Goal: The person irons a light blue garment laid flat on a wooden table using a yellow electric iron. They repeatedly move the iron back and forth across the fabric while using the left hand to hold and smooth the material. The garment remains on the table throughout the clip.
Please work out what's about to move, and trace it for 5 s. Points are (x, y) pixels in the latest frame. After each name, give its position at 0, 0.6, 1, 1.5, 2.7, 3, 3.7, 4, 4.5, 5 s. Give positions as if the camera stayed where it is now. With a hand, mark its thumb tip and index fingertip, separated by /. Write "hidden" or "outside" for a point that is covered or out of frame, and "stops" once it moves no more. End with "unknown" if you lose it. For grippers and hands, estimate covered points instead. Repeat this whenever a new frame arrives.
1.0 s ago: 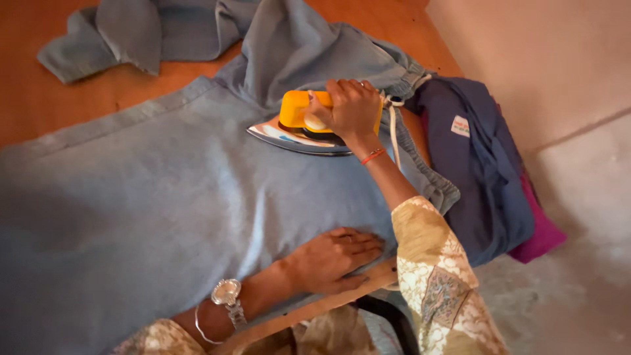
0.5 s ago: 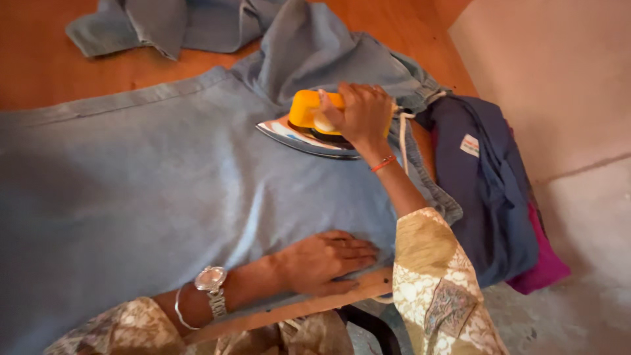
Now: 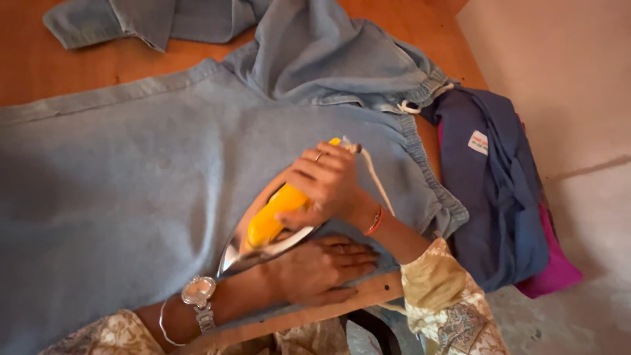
yellow electric iron: (284, 212) (284, 123) (242, 196) (306, 123) (288, 196) (313, 185) (375, 197) (375, 163) (364, 183) (365, 130)
left hand: (353, 295)/(374, 262) (351, 293)/(372, 264) (350, 291)/(372, 262) (349, 290)/(372, 262) (348, 291)/(369, 265) (350, 290)/(370, 263) (316, 220)/(319, 215) (284, 162)/(285, 154) (258, 144)/(262, 137) (265, 155)/(268, 136)
right hand: (276, 207)/(297, 174) (273, 105)/(277, 82) (225, 200)/(232, 170) (283, 107)/(305, 94) (265, 207)/(259, 177) (284, 179)/(278, 160) (346, 199)/(355, 173) (331, 165)/(369, 125) (329, 167)/(352, 165) (331, 101)/(355, 103)

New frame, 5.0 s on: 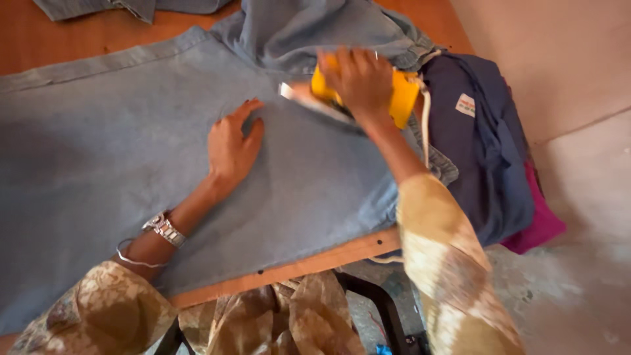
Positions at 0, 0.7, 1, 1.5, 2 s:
yellow electric iron: (353, 94) (341, 175) (334, 87) (301, 198) (297, 84)
left hand: (257, 122)/(259, 104) (254, 116)/(255, 102) (254, 120)/(259, 103) (207, 100)/(204, 82) (209, 101)/(206, 79)
right hand: (318, 65)/(342, 68) (312, 179)/(331, 151) (299, 38)/(324, 54) (262, 191)/(291, 170) (261, 23)/(289, 42)

